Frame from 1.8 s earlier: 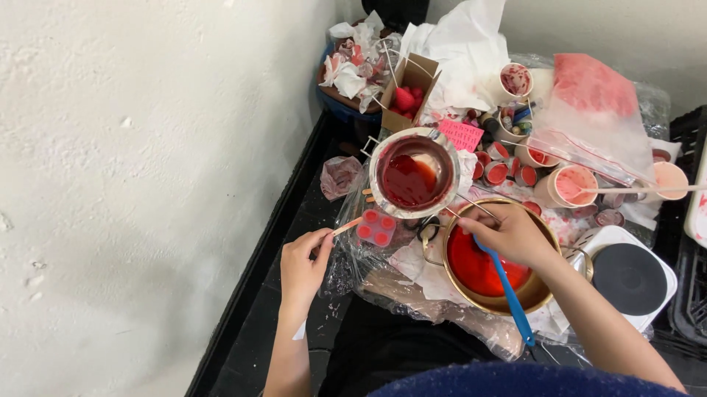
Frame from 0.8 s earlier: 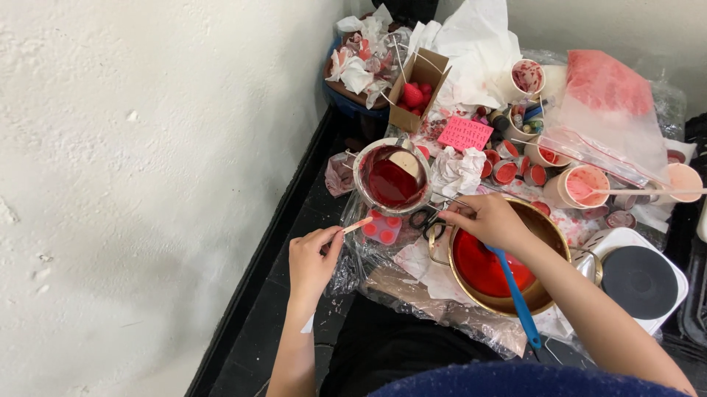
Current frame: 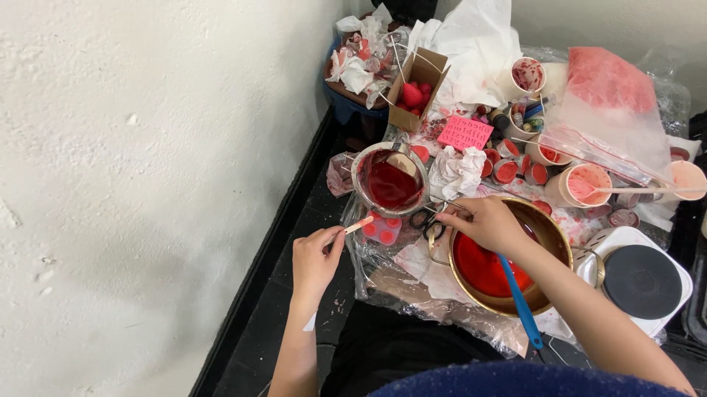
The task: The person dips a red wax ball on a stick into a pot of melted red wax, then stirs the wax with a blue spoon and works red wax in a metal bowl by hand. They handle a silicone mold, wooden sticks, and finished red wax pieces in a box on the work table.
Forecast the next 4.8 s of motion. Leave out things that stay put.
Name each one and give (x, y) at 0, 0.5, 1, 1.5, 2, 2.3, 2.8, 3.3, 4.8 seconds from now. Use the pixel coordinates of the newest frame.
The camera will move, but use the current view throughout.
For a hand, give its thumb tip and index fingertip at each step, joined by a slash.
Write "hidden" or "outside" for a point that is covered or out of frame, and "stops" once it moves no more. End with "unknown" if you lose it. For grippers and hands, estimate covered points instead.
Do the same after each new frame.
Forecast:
small steel melting pot with wire handle: (390, 180) (391, 177) (390, 181) (389, 179) (390, 178) (390, 177) (390, 177) (391, 176) (409, 185)
right hand: (440, 220)/(449, 219) (440, 218)/(448, 217) (440, 219)/(449, 216) (439, 218)/(449, 216) (439, 217)/(451, 215) (441, 218)/(453, 216) (441, 218)/(450, 215) (441, 218)/(451, 216) (464, 224)/(471, 221)

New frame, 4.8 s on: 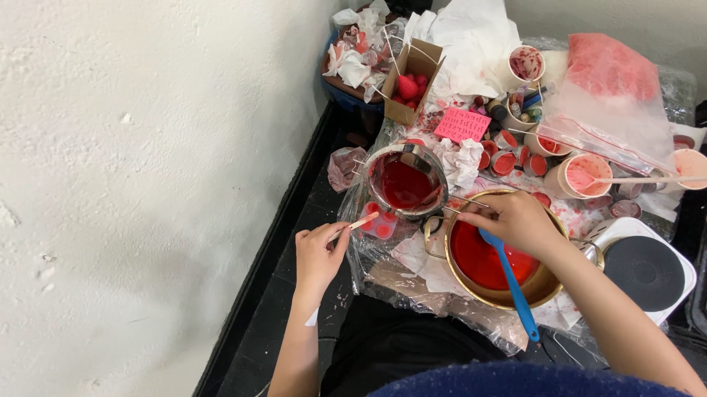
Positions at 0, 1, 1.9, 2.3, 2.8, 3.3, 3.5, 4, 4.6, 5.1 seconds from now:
small steel melting pot with wire handle: (407, 181) (404, 176) (396, 190) (395, 193) (393, 195) (393, 195) (393, 195) (393, 194) (385, 185) (376, 189)
wooden craft stick: (359, 223) (357, 222) (350, 227) (347, 227) (346, 227) (346, 226) (346, 227) (345, 227) (338, 223) (336, 226)
left hand: (350, 231)/(348, 228) (348, 231)/(345, 227) (345, 232)/(344, 228) (343, 232)/(342, 228) (343, 232)/(341, 229) (342, 232)/(341, 229) (341, 232)/(340, 229) (341, 232)/(339, 229) (331, 230)/(329, 228) (330, 232)/(328, 229)
right hand: (463, 219)/(470, 215) (462, 216)/(468, 211) (455, 227)/(467, 226) (453, 229)/(462, 224) (453, 230)/(464, 227) (452, 229)/(459, 226) (453, 230)/(461, 228) (454, 229)/(462, 224) (444, 221)/(446, 210) (435, 224)/(445, 221)

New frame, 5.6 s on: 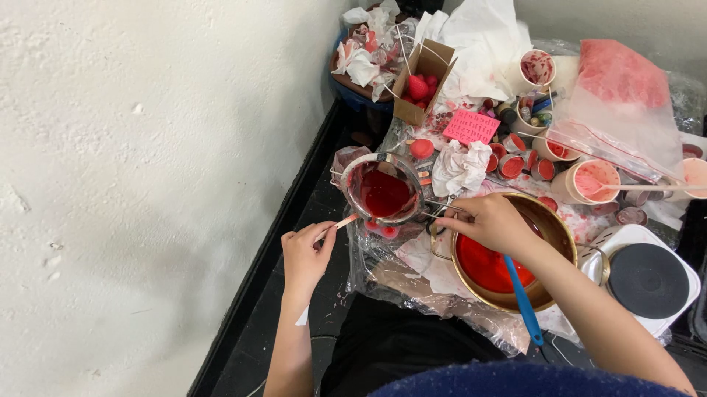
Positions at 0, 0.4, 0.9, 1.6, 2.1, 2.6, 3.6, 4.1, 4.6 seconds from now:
small steel melting pot with wire handle: (382, 189) (381, 185) (380, 184) (378, 183) (404, 170) (414, 165) (413, 173) (489, 171) (653, 237)
wooden craft stick: (341, 223) (343, 223) (344, 223) (343, 223) (345, 222) (348, 220) (351, 222) (352, 219) (359, 226)
right hand: (439, 224)/(451, 222) (439, 222)/(446, 220) (439, 221)/(448, 218) (438, 222)/(446, 219) (461, 218)/(464, 218) (468, 212)/(471, 209) (467, 220)/(471, 215) (539, 246)/(537, 260) (651, 332)/(633, 339)

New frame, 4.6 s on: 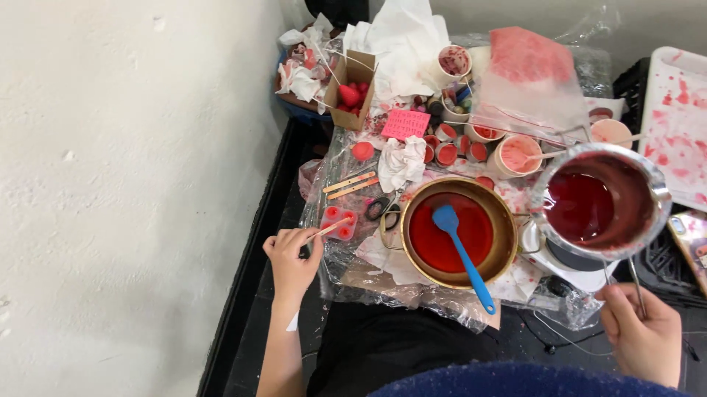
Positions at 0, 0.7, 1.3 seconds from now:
small steel melting pot with wire handle: (600, 202) (643, 235) (639, 233)
wooden craft stick: (330, 227) (346, 232) (346, 231)
left hand: (320, 237)/(319, 232) (334, 237)/(333, 234) (335, 237)/(335, 235)
right hand: (610, 290)/(596, 300) (635, 319)/(621, 329) (633, 320)/(618, 326)

